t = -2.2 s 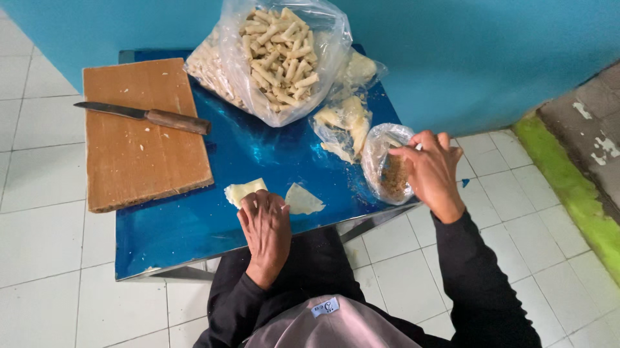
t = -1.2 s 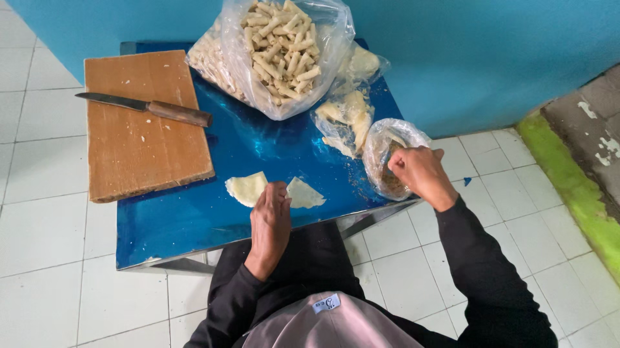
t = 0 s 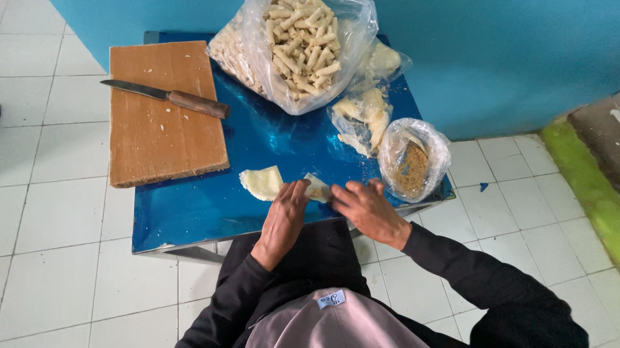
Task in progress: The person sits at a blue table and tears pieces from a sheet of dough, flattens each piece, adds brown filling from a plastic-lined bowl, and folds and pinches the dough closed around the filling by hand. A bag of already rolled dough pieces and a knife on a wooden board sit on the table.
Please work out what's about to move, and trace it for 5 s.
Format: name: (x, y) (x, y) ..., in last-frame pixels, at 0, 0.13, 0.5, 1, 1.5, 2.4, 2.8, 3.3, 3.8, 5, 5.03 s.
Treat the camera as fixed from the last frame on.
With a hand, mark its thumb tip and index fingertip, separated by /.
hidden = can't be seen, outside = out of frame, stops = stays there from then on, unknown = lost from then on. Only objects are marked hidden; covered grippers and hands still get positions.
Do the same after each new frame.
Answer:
thin triangular dough wrapper: (317, 189) (319, 189) (317, 188) (312, 186) (311, 185) (311, 183) (308, 184) (309, 180) (309, 174) hidden hidden
stack of pale dough wrappers: (262, 183) (262, 183) (262, 183) (262, 183) (262, 183) (262, 183) (262, 183) (262, 183) (262, 183) (271, 173) (271, 174)
left hand: (306, 198)/(308, 184) (305, 198)/(308, 184) (303, 197)/(305, 183) (310, 203)/(311, 191) (303, 189)/(316, 183) (308, 184)/(306, 182) (308, 189)/(307, 178) (304, 186)/(305, 175) (299, 175)/(302, 168) (262, 163)/(269, 162) (261, 163)/(270, 162)
right hand: (349, 207)/(335, 204) (350, 196)/(333, 194) (332, 207)/(332, 193) (323, 194)/(317, 185) (317, 189)/(316, 185) (314, 189)/(315, 181) (315, 186)/(316, 181) (317, 183)/(313, 177) (318, 180)/(312, 170) (275, 181)/(280, 166) (277, 179)/(281, 166)

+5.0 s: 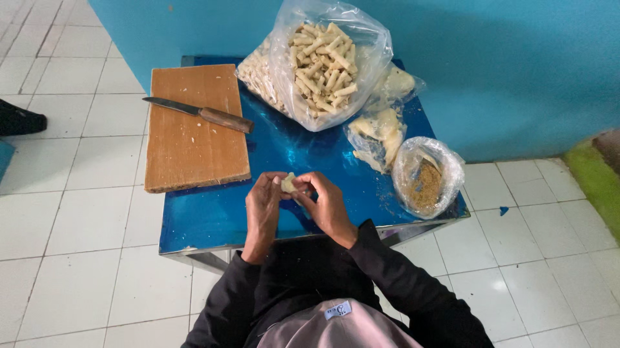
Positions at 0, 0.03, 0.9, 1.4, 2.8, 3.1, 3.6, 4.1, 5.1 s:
stack of pale dough wrappers: (289, 185) (289, 186) (278, 198) (280, 201) (265, 201) stops
thin triangular dough wrapper: hidden hidden (339, 175) (324, 202) (321, 204) (323, 203) stops
left hand: (280, 176)/(287, 176) (279, 177)/(287, 175) (264, 190)/(262, 183) (282, 197)/(281, 186) (314, 212)/(304, 202) (313, 211)/(305, 204) (309, 210)/(309, 204) (309, 205)/(309, 196) (321, 218)/(321, 205)
right hand: (291, 193)/(297, 179) (293, 192)/(298, 179) (346, 181)/(342, 176) (395, 151)/(380, 147) (344, 199)/(321, 188) (349, 200)/(326, 184) (424, 190)/(414, 186) (416, 184)/(418, 182) (357, 228)/(341, 217)

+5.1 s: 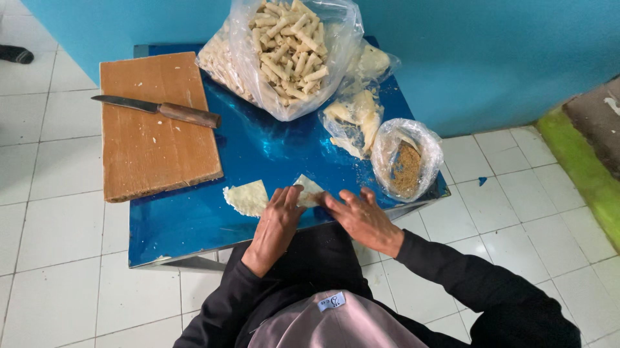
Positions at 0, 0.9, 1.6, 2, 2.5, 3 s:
thin triangular dough wrapper: (309, 192) (306, 188) (305, 186) (306, 184) (304, 185) (301, 182)
left hand: (304, 209)/(303, 196) (300, 206)/(304, 194) (302, 194)/(306, 193) (306, 192)/(302, 191) (300, 189)/(298, 185) (295, 188)/(294, 177)
right hand: (342, 215)/(324, 205) (323, 207)/(312, 191) (312, 196)/(310, 191) (309, 197)/(310, 192) (309, 195)/(310, 188) (322, 194)/(307, 180)

